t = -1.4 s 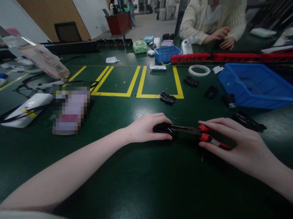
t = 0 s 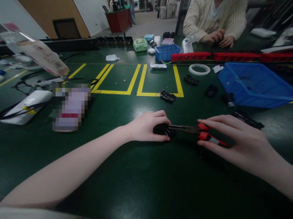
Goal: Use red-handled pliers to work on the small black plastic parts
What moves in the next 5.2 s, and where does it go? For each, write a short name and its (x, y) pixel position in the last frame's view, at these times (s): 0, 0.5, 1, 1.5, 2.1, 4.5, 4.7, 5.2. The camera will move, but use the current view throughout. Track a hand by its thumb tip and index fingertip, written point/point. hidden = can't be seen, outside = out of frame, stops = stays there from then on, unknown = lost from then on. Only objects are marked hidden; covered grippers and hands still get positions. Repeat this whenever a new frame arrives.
red-handled needle-nose pliers: (201, 132) (231, 149) (229, 146) (227, 140) (217, 135) (204, 118) stops
small black plastic part: (163, 130) (165, 133) (165, 133) (166, 133) (170, 138) (211, 104) stops
left hand: (169, 140)/(170, 128) (170, 143)/(174, 130) (170, 142)/(173, 130) (171, 143)/(173, 130) (171, 147)/(176, 134) (152, 142)/(160, 127) (166, 106)/(175, 87) (164, 101)/(169, 95)
right hand: (203, 140)/(197, 124) (240, 157)/(223, 139) (239, 154)/(221, 135) (233, 147)/(217, 130) (212, 143)/(214, 122) (204, 127)/(203, 111) (205, 129)/(204, 112) (208, 129)/(206, 112)

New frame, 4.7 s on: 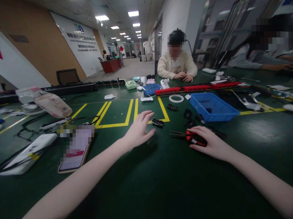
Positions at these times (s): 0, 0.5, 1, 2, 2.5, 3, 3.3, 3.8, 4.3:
red-handled needle-nose pliers: (188, 136) (188, 136) (187, 136) (187, 136) (186, 139) (187, 144) (185, 147) (184, 151) (183, 150)
small black plastic part: (157, 123) (158, 125) (161, 145) (161, 147) (159, 148) (159, 150) (158, 152) (157, 156) (157, 156)
left hand: (157, 132)/(160, 117) (156, 127)/(159, 122) (159, 148)/(161, 143) (157, 150)/(160, 147) (160, 153)/(160, 141) (160, 154)/(162, 149) (160, 157)/(163, 149) (163, 164)/(163, 153) (164, 166)/(163, 153)
right hand: (190, 145)/(186, 131) (193, 144)/(188, 131) (191, 145)/(186, 128) (191, 143)/(190, 129) (188, 147)/(188, 133) (190, 150)/(186, 138) (189, 154)/(184, 140) (188, 159)/(182, 143) (187, 157)/(181, 143)

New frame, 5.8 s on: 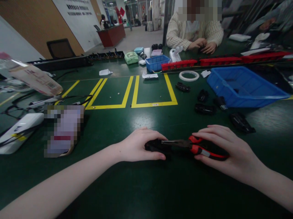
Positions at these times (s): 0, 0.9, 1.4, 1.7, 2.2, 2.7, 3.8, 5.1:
left hand: (167, 161)/(169, 144) (167, 158)/(169, 142) (169, 159)/(169, 145) (169, 159)/(170, 145) (167, 158)/(167, 144) (166, 145)/(167, 147) (157, 159)/(161, 135) (163, 155)/(167, 138)
right hand: (198, 152)/(194, 136) (199, 151)/(194, 135) (198, 152)/(193, 137) (199, 153)/(193, 136) (200, 151)/(194, 137) (197, 156)/(193, 139) (198, 155)/(194, 138) (193, 151)/(190, 138)

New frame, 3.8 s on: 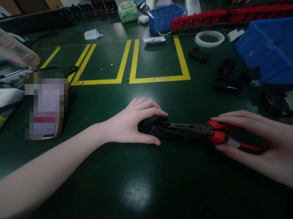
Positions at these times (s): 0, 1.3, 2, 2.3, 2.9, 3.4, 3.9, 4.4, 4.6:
red-handled needle-nose pliers: (214, 132) (208, 131) (217, 133) (222, 137) (219, 135) (215, 140) stops
small black plastic part: (167, 130) (166, 131) (169, 131) (171, 135) (164, 130) stops
left hand: (162, 146)/(168, 117) (168, 141)/(174, 121) (159, 123)/(173, 110) (164, 135)/(186, 124) (168, 141)/(169, 125) (173, 145)/(171, 125) (171, 142)/(173, 121) stops
right hand: (215, 143)/(212, 123) (209, 138)/(207, 122) (218, 144)/(213, 124) (222, 147)/(217, 126) (218, 144)/(215, 125) (221, 151)/(216, 129) stops

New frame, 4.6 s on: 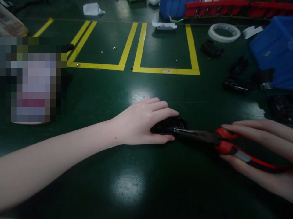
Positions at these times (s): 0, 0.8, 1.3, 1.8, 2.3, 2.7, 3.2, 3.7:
red-handled needle-nose pliers: (221, 141) (223, 140) (220, 140) (219, 141) (216, 141) (230, 140) (246, 128) (247, 144)
left hand: (174, 138)/(178, 117) (173, 138)/(179, 117) (173, 139)/(179, 118) (174, 140)/(179, 118) (172, 135)/(177, 116) (174, 149)/(166, 119) (155, 131)/(199, 129) (169, 145)/(184, 121)
right hand: (225, 152)/(223, 130) (227, 152)/(225, 128) (223, 151)/(221, 128) (225, 154)/(222, 128) (223, 153)/(221, 128) (230, 149)/(235, 122) (233, 140)/(254, 111) (237, 154)/(241, 124)

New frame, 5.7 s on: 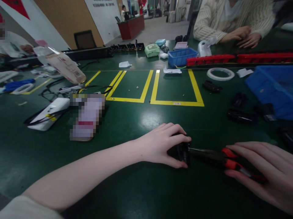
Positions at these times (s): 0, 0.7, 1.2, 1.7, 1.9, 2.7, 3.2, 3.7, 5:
red-handled needle-nose pliers: (227, 158) (214, 149) (213, 148) (219, 148) (218, 148) (220, 148) (217, 151) (220, 153) (222, 158)
small black plastic part: (182, 153) (182, 152) (182, 151) (183, 151) (183, 151) (183, 151) (181, 152) (181, 156) (189, 168)
left hand: (186, 170)/(191, 141) (185, 168)/(192, 138) (186, 167)/(191, 138) (186, 168)/(190, 138) (186, 168)/(190, 139) (187, 167)/(191, 142) (194, 174)/(182, 142) (188, 176)/(187, 151) (201, 193)/(194, 163)
right hand: (227, 164)/(225, 151) (224, 149)/(214, 136) (220, 142)/(217, 137) (231, 141)/(222, 138) (230, 141)/(223, 138) (230, 141)/(224, 137) (213, 159)/(215, 141) (216, 154)/(219, 145) (223, 152)/(217, 148)

